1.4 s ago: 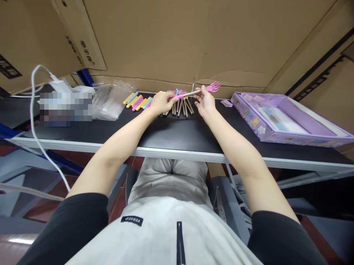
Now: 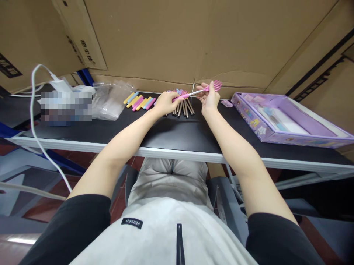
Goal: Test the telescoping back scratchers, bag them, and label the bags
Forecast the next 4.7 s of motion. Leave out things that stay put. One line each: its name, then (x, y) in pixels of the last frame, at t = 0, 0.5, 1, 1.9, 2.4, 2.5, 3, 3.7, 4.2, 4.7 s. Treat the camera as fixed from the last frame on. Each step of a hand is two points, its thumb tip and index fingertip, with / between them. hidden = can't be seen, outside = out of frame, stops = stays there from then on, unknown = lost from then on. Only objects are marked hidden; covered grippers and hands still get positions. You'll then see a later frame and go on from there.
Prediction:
pink telescoping back scratcher: (196, 92) (195, 93) (193, 92) (184, 94) (186, 93) (186, 94) (188, 94) (190, 97) (199, 105) (198, 107)
left hand: (183, 98)/(177, 104) (182, 98)/(177, 104) (180, 98)/(177, 99) (173, 98)/(176, 96) (175, 98)/(177, 98) (175, 98)/(178, 97) (176, 102)/(175, 103) (185, 105)/(185, 105) (174, 102)/(174, 106) (167, 98)/(168, 102)
right hand: (211, 74)/(200, 83) (206, 75)/(197, 84) (209, 76)/(196, 85) (189, 85)/(188, 93) (189, 84)/(190, 92) (189, 84)/(190, 92) (191, 84)/(193, 91) (183, 100)/(184, 99) (198, 107)/(196, 109) (201, 105)/(199, 108)

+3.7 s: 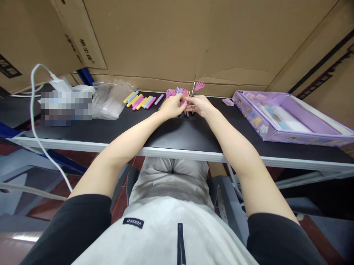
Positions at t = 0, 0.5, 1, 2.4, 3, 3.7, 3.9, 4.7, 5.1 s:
pink telescoping back scratcher: (191, 95) (200, 103) (199, 105) (199, 103) (202, 94) (197, 88) (196, 87) (193, 90) (191, 91)
left hand: (186, 103)/(185, 103) (175, 101)/(175, 105) (167, 97)/(169, 101) (162, 101)/(160, 97) (163, 101)/(160, 96) (184, 101)/(182, 103) (179, 97)/(180, 98) stops
right hand: (184, 98)/(184, 97) (199, 106)/(197, 108) (202, 104)/(200, 106) (200, 107)/(201, 105) (199, 95)/(197, 97) (183, 84)/(190, 91) (187, 78)/(188, 89) (195, 76)/(197, 88) (192, 80)/(197, 91)

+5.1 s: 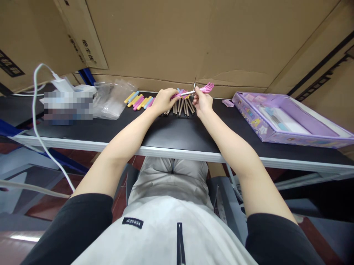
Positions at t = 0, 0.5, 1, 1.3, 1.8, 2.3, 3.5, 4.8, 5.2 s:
pink telescoping back scratcher: (191, 92) (193, 89) (197, 88) (194, 89) (190, 90) (197, 85) (190, 93) (197, 87) (195, 89)
left hand: (178, 97)/(179, 97) (167, 93)/(169, 94) (155, 91)/(157, 91) (160, 91)/(161, 93) (178, 93)/(178, 97) (154, 88)/(155, 88) (175, 97)/(174, 101) (156, 88)/(157, 90) (177, 95)/(176, 100)
right hand: (193, 82)/(197, 93) (215, 83)/(215, 88) (229, 80)/(234, 91) (224, 86)/(224, 91) (194, 77)/(199, 91) (239, 82)/(239, 86) (198, 78)/(199, 93) (234, 85)/(236, 89) (199, 77)/(206, 91)

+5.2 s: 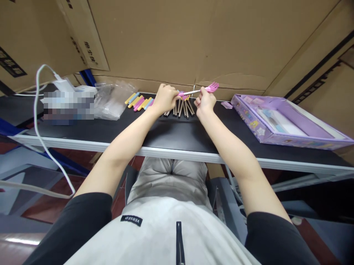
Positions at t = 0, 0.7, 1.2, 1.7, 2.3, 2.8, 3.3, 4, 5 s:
pink telescoping back scratcher: (194, 92) (194, 95) (190, 91) (184, 103) (201, 104) (200, 109) stops
left hand: (177, 97)/(176, 102) (182, 101)/(179, 107) (182, 99)/(181, 104) (181, 105)/(184, 109) (163, 101)/(166, 104) (160, 102)/(163, 103) (160, 105)/(162, 108) (142, 95)/(128, 89) (146, 77)/(130, 77)
right hand: (199, 80)/(205, 93) (193, 85)/(198, 95) (182, 97)/(184, 100) (183, 100)/(185, 103) (200, 105)/(203, 102) (200, 109)/(200, 110) stops

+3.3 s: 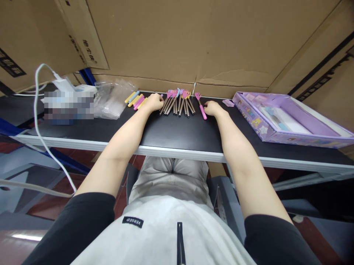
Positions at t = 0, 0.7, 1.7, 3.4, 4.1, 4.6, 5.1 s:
long clear plastic bag: hidden hidden (115, 94) (164, 90) (164, 91) (163, 93) (154, 96)
left hand: (160, 103)/(162, 106) (142, 93)/(128, 87) (145, 75)/(130, 74) unknown
right hand: (204, 108)/(203, 107) (204, 108)/(203, 107) (203, 108)/(203, 107) (190, 100)/(191, 97) (189, 100)/(190, 98) (189, 100)/(189, 99) (182, 102)/(184, 100)

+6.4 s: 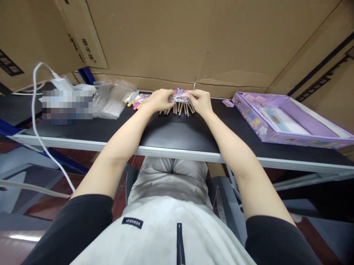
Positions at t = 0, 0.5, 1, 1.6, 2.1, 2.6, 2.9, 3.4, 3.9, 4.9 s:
pink telescoping back scratcher: (201, 107) (201, 107) (201, 107) (201, 107) (200, 106) (206, 104) (209, 103) (196, 96) (194, 98) (185, 100)
long clear plastic bag: (156, 99) (156, 99) (156, 99) (155, 99) (149, 98) (148, 98) (147, 98) (142, 96) (140, 94) (145, 96)
left hand: (173, 103)/(173, 100) (173, 105)/(171, 102) (175, 107)/(175, 104) (176, 106)/(178, 105) (167, 104)/(165, 103) (165, 104)/(164, 103) (164, 103)/(164, 103) (160, 103)/(160, 101) (160, 101)/(160, 99) (165, 102)/(165, 101)
right hand: (185, 94)/(182, 96) (181, 103)/(183, 98) (177, 108)/(187, 107) (174, 107)/(186, 108) (198, 101)/(199, 102) unknown

